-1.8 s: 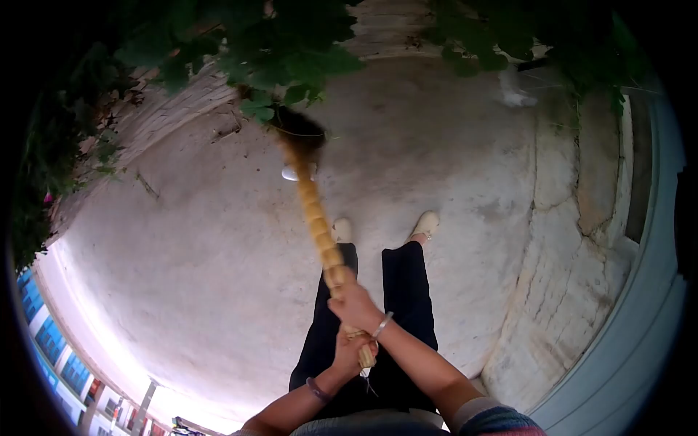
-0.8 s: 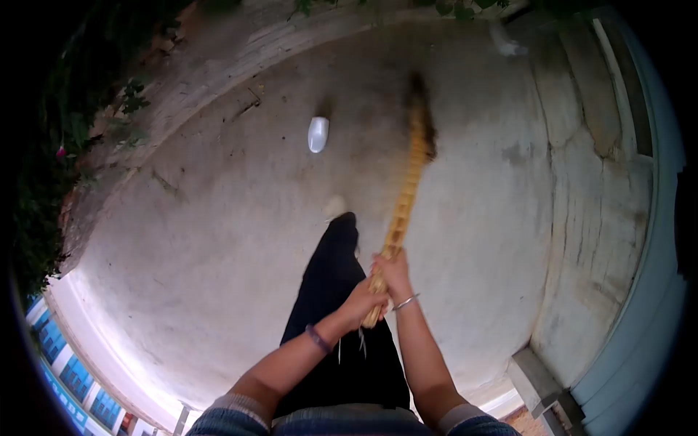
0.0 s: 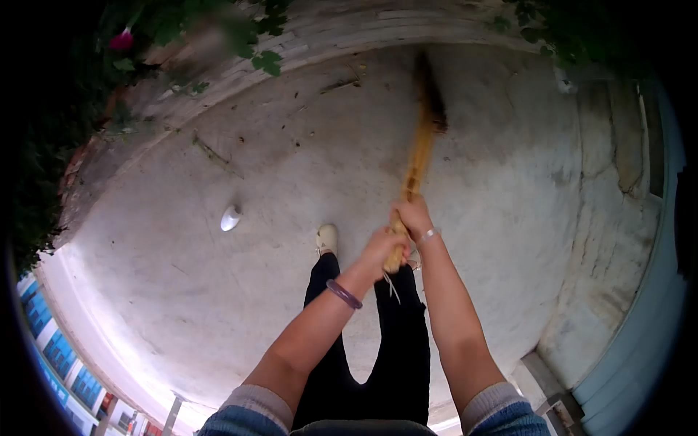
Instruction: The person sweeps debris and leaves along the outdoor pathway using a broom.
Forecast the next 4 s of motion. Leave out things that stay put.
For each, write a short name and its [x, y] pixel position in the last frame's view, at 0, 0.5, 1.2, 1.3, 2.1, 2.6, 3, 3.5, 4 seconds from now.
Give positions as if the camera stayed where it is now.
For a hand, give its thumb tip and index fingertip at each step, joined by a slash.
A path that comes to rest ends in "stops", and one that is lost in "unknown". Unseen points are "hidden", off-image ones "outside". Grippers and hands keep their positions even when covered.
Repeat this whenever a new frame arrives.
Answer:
straw broom: [420, 156] [349, 174] [536, 117] [524, 119] [326, 149] [244, 199] [189, 252] [177, 234] [116, 271]
thin green twig: [211, 152] [211, 152] [211, 152] [211, 152] [211, 152] [211, 152] [174, 179] [138, 212] [113, 240]
left hand: [406, 240]/[407, 236] [381, 320]/[380, 306] [532, 154]/[531, 156] [515, 165]/[514, 167] [313, 245]/[314, 243] [260, 325]/[263, 313] [213, 332]/[213, 328] [181, 297]/[184, 296] [139, 324]/[140, 319]
right hand: [393, 205]/[394, 208] [351, 282]/[359, 264] [517, 133]/[516, 139] [500, 147]/[504, 152] [308, 211]/[311, 214] [247, 285]/[257, 276] [203, 305]/[207, 305] [184, 267]/[190, 268] [132, 310]/[136, 303]

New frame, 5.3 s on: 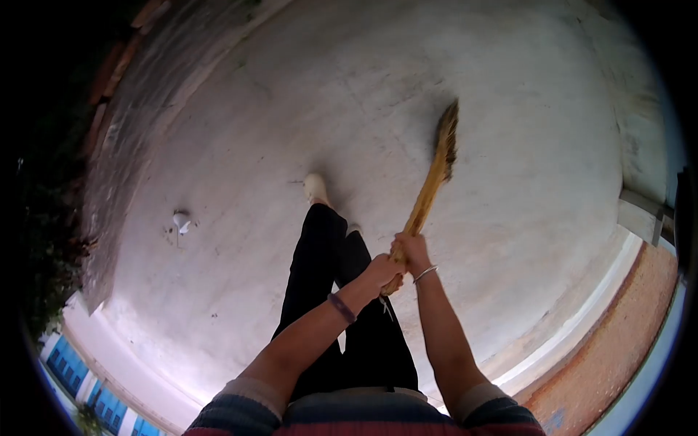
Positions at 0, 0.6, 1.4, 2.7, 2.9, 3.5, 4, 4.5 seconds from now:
straw broom: [430, 191] [227, 208] [151, 255] [181, 324] [155, 321] [129, 311] [143, 318] [142, 338]
thin green twig: [177, 235] [177, 235] [177, 235] [177, 235] [177, 235] [177, 235] [177, 235] [146, 319]
left hand: [405, 270]/[402, 270] [271, 297]/[271, 290] [187, 320]/[187, 313] [201, 375]/[202, 372] [183, 366]/[183, 362] [141, 337]/[142, 335] [153, 351]/[155, 350] [164, 374]/[164, 372]
right hand: [390, 236]/[391, 240] [253, 269]/[261, 255] [170, 301]/[173, 297] [195, 358]/[199, 357] [175, 352]/[178, 346] [141, 327]/[144, 322] [153, 337]/[154, 339] [158, 363]/[160, 360]

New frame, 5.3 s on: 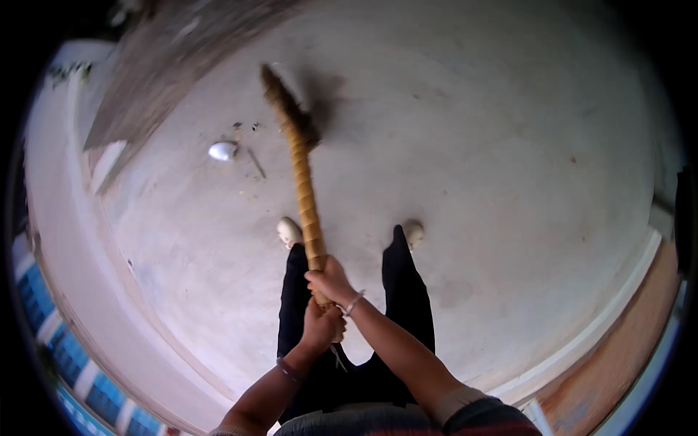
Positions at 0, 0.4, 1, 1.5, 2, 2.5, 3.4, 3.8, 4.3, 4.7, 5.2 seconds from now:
straw broom: [304, 187] [254, 104] [226, 169] [163, 246] [283, 303] [172, 284] [121, 219] [93, 248] [105, 269] [180, 337] [130, 311]
white plastic scrap: [222, 150] [222, 150] [222, 150] [128, 220] [117, 226] stops
thin green twig: [256, 162] [256, 162] [256, 162] [161, 227] [150, 238] stops
left hand: [340, 309]/[335, 298] [254, 170]/[257, 171] [236, 280]/[240, 272] [202, 312]/[203, 307] [264, 350]/[264, 349] [191, 357]/[190, 350] [130, 263]/[132, 264] [100, 280]/[103, 280] [104, 279]/[111, 279] [141, 310]/[144, 310] [127, 306]/[128, 305]
right hand: [309, 273]/[316, 264] [262, 144]/[268, 148] [232, 244]/[235, 244] [186, 292]/[193, 285] [268, 321]/[268, 324] [181, 332]/[184, 331] [137, 241]/[137, 242] [102, 272]/[104, 272] [114, 281]/[116, 277] [167, 320]/[166, 316] [141, 302]/[140, 300]

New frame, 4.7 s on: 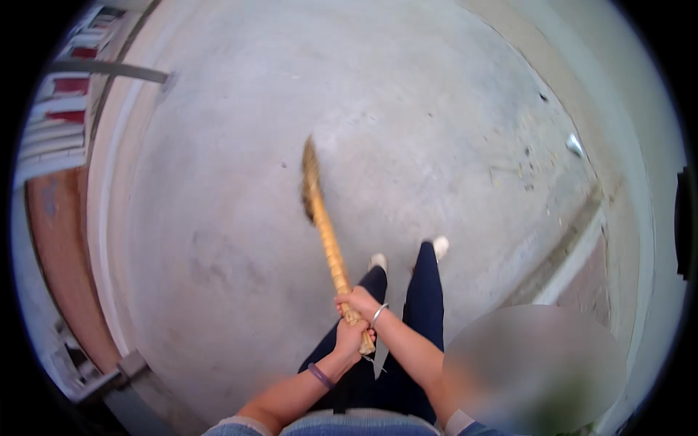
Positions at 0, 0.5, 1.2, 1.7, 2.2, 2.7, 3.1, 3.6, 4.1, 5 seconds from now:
straw broom: [328, 238] [477, 183] [260, 120] [320, 24] [273, 16] outside outside outside hidden hidden
left hand: [369, 323]/[366, 317] [447, 257]/[446, 254] [304, 140]/[303, 140] [296, 87]/[298, 89] [297, 25]/[297, 26] outside outside outside unknown
right hand: [335, 298]/[338, 301] [443, 220]/[443, 224] [276, 144]/[283, 152] [301, 74]/[303, 76] [280, 34]/[281, 37] outside outside outside outside unknown

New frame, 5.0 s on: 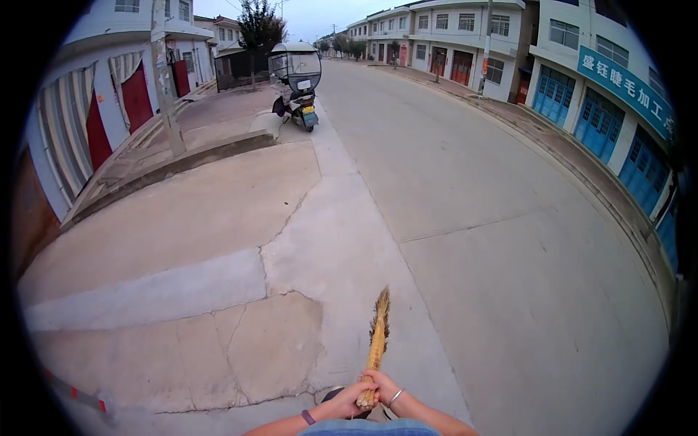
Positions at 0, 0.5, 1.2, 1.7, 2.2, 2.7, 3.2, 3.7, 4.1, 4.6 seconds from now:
straw broom: [377, 347] [400, 240] [395, 183] [351, 168] [317, 160] [295, 151] [299, 175] [297, 206] [306, 217] [331, 224]
small dark leaf: [286, 203] [286, 203] [286, 203] [286, 203] [286, 203] [286, 203] [286, 203] [286, 203] [295, 248] outside
left hand: [376, 385]/[376, 388] [396, 257]/[398, 261] [402, 193]/[403, 195] [361, 170]/[362, 172] [330, 164]/[333, 165] [312, 150]/[314, 153] [337, 189]/[340, 193] [348, 213]/[350, 217] [368, 242]/[369, 247] [402, 255]/[403, 259]
right hand: [362, 372]/[360, 380] [386, 261]/[384, 266] [390, 197]/[391, 200] [353, 178]/[354, 181] [322, 167]/[324, 169] [308, 154]/[310, 155] [321, 165]/[321, 167] [321, 205]/[322, 204] [338, 195]/[337, 197] [359, 225]/[359, 225]

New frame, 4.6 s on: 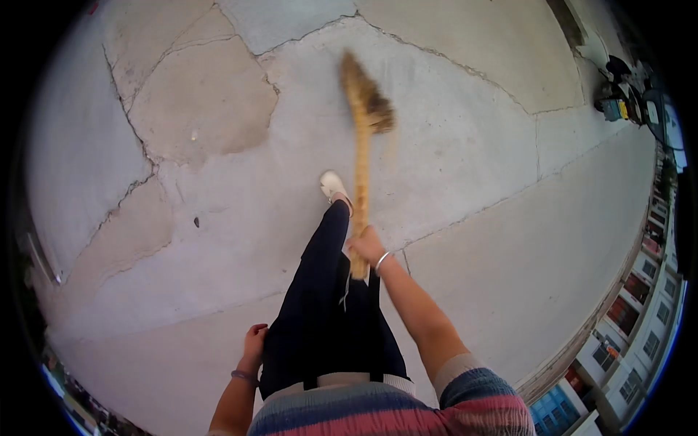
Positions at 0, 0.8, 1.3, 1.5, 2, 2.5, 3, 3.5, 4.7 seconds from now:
straw broom: [362, 163] [233, 289] [114, 279] [112, 244] [85, 255] [75, 218] [58, 220] [69, 232] [85, 278]
left hand: [266, 329]/[267, 325] [226, 379]/[227, 376] [181, 363]/[183, 359] [143, 328]/[147, 324] [98, 291]/[101, 288] [79, 275]/[83, 273] [82, 289]/[85, 289] [79, 277]/[82, 276] [88, 314]/[91, 314]
right hand: [348, 241]/[355, 236] [224, 333]/[226, 333] [144, 330]/[148, 320] [128, 274]/[132, 276] [97, 294]/[101, 287] [85, 254]/[87, 256] [68, 258]/[69, 250] [73, 273]/[77, 266] [94, 311]/[96, 310]

